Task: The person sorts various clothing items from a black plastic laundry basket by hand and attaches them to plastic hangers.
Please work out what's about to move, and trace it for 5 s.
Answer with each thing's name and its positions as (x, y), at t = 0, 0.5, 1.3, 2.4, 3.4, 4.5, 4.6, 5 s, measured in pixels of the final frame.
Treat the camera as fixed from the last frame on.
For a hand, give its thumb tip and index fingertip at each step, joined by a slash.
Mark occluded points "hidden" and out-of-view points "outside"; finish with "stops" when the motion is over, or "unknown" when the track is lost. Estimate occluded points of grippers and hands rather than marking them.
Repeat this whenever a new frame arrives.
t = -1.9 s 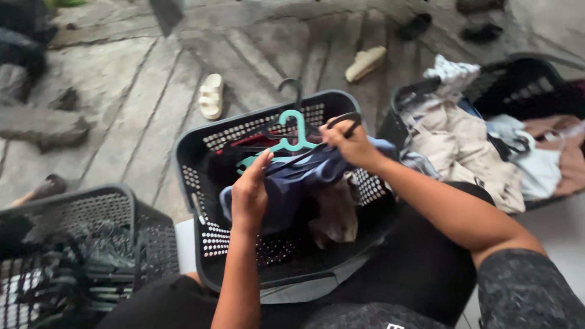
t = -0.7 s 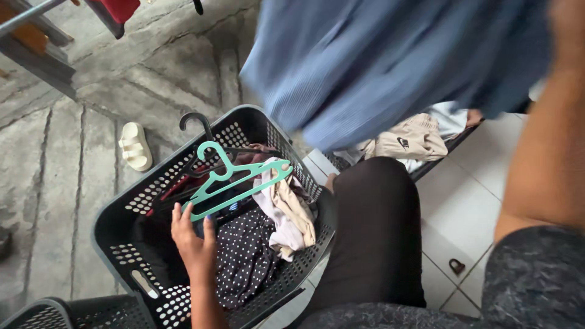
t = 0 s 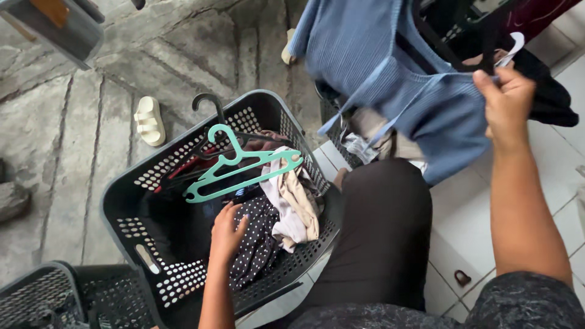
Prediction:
blue ribbed top: (393, 82) (378, 99) (346, 100) stops
black plastic hanger: (448, 50) (423, 89) (412, 98) stops
mint green plastic hanger: (239, 169) (239, 169) (239, 169) (242, 199) (252, 183) (210, 123) stops
plain black top: (174, 224) (174, 224) (174, 224) (174, 224) (177, 229) (223, 238) (226, 236) (237, 235)
black plastic hanger: (227, 142) (227, 142) (201, 151) (198, 167) stops
left hand: (246, 218)/(238, 206) (255, 227)/(239, 214) (262, 225)/(249, 213) (232, 222)/(216, 218) (224, 220)/(221, 220) (265, 211)/(252, 197) (256, 215)/(240, 199) (264, 215)/(257, 204)
right hand: (474, 76)/(475, 72) (423, 112)/(435, 108) (265, 142)/(262, 131) (258, 180)/(261, 179) (262, 166)/(255, 140) (237, 114)/(238, 119) stops

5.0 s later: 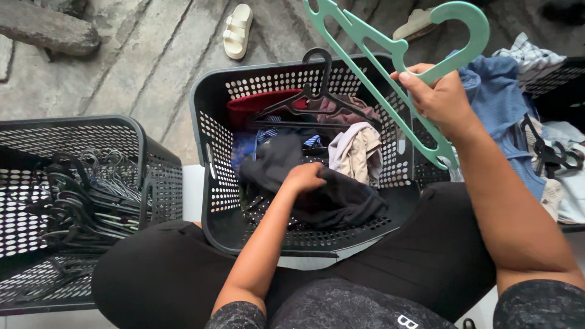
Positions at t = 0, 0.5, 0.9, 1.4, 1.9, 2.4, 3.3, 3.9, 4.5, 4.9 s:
mint green plastic hanger: (393, 71) (391, 67) (394, 66) (371, 73) (348, 76) (345, 84) (412, 55) (352, 90) (318, 118) (318, 125)
plain black top: (309, 185) (310, 176) (302, 179) (306, 185) (301, 181) (302, 184) (305, 174) (309, 149) (300, 157) (304, 164)
left hand: (318, 179)/(316, 165) (277, 166)/(268, 154) (295, 161)/(284, 148) (315, 192)/(307, 194) (304, 152)/(300, 153) (313, 169)/(306, 161) (316, 109)/(306, 118) (321, 100)/(325, 94) (220, 102)/(217, 109) (230, 108)/(226, 119)
right hand: (403, 76)/(395, 81) (403, 75)/(393, 82) (405, 72)/(393, 72) (392, 79)/(377, 83) (377, 86)/(358, 89) (377, 87)/(356, 96) (417, 67)/(402, 86) (388, 82)/(379, 103) (353, 114)/(357, 123) (350, 124)/(363, 134)

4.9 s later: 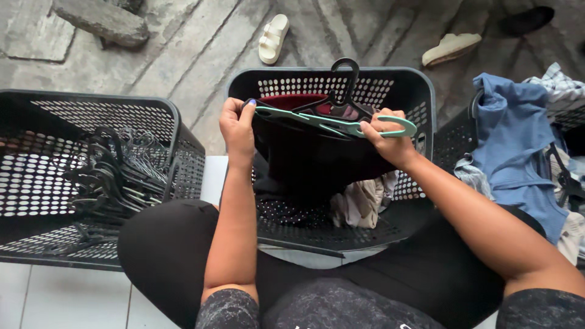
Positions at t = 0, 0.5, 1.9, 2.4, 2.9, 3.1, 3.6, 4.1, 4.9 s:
mint green plastic hanger: (331, 124) (335, 134) (420, 14) hidden hidden hidden (564, 176) (561, 156) (561, 156)
plain black top: (315, 163) (328, 169) (386, 85) (541, 156) outside outside (510, 167) (509, 132) (509, 132)
left hand: (252, 101)/(248, 111) (292, 116)/(281, 117) (297, 120)/(274, 99) (305, 139)/(303, 122) (310, 147)/(311, 139) (307, 150)/(309, 143) (300, 164)/(300, 156) (300, 177)/(290, 164) (288, 159)/(281, 156)
right hand: (361, 126)/(373, 138) (349, 135)/(367, 144) (481, 94)/(486, 85) unknown

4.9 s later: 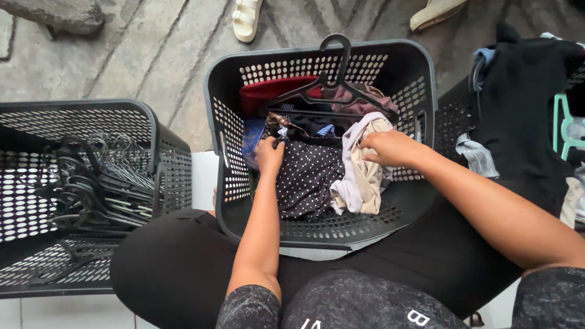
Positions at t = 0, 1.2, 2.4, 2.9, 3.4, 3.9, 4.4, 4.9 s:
black polka dot garment: (306, 178) (408, 106) (350, 165) (352, 164) (353, 162) (353, 165) (351, 172) (361, 182)
black top with white lace trim: hidden (288, 162) (288, 162) (288, 162) (288, 162) (294, 160) (302, 160) (337, 160)
left hand: (284, 144)/(275, 141) (366, 182)/(363, 162) (291, 153)/(271, 142) (291, 153)/(271, 143) (290, 154)/(276, 145) (290, 147)/(281, 143) (317, 128)/(313, 128) (327, 145)/(327, 139)
right hand: (366, 160)/(361, 149) (492, 33)/(484, 34) (399, 125)/(397, 118) (398, 128)/(395, 120) (396, 130)/(393, 121) (395, 132)/(393, 123) (378, 150)/(373, 121) (355, 154)/(345, 110)

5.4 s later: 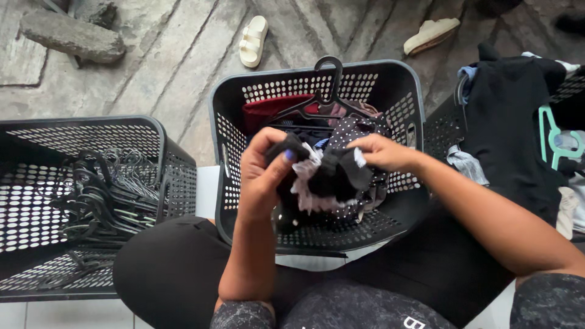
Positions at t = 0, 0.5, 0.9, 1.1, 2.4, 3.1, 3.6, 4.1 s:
black top with white lace trim: (320, 178) (327, 142) (325, 139) (326, 144) (330, 157) (318, 158) stops
black plastic hanger: (324, 109) (324, 109) (324, 109) (324, 109) (324, 109) (324, 109) (310, 97) (304, 81)
left hand: (294, 156)/(294, 149) (269, 117)/(264, 109) (259, 106)/(253, 106) (263, 110)/(260, 113) (297, 146)/(294, 149) (314, 163)/(303, 164) (311, 158)/(302, 163) (310, 156)/(303, 162)
right hand: (354, 163)/(341, 161) (401, 107)/(392, 93) (399, 107)/(395, 106) (394, 124)/(389, 122) (391, 136)/(391, 131) (366, 157)/(364, 150) (339, 116)/(340, 94) (331, 97)/(333, 96)

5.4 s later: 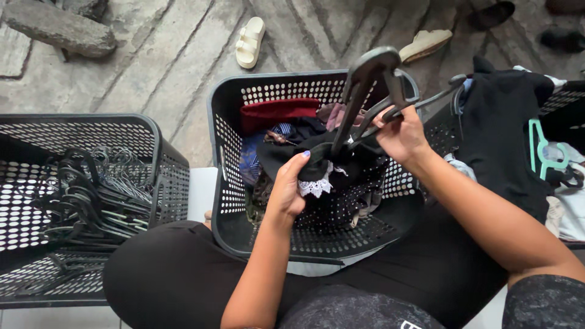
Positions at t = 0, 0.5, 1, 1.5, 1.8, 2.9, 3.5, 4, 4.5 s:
black plastic hanger: (375, 101) (375, 118) (385, 119) (354, 138) (345, 141) (336, 138) (331, 136) (340, 135) (335, 137)
left hand: (306, 154)/(316, 153) (316, 162)/(324, 156) (320, 162)/(326, 155) (295, 155)/(302, 147) (269, 154)/(265, 143) (253, 147)/(248, 142) (243, 139)/(233, 142) (262, 146)/(256, 139) (251, 143)/(249, 138)
right hand: (400, 95)/(390, 116) (393, 102)/(387, 123) (385, 105)/(389, 130) (376, 109)/(374, 125) (378, 116)/(375, 128) (378, 121)/(378, 127) (374, 122)/(375, 128) (377, 119)/(379, 126) (372, 142)/(368, 134)

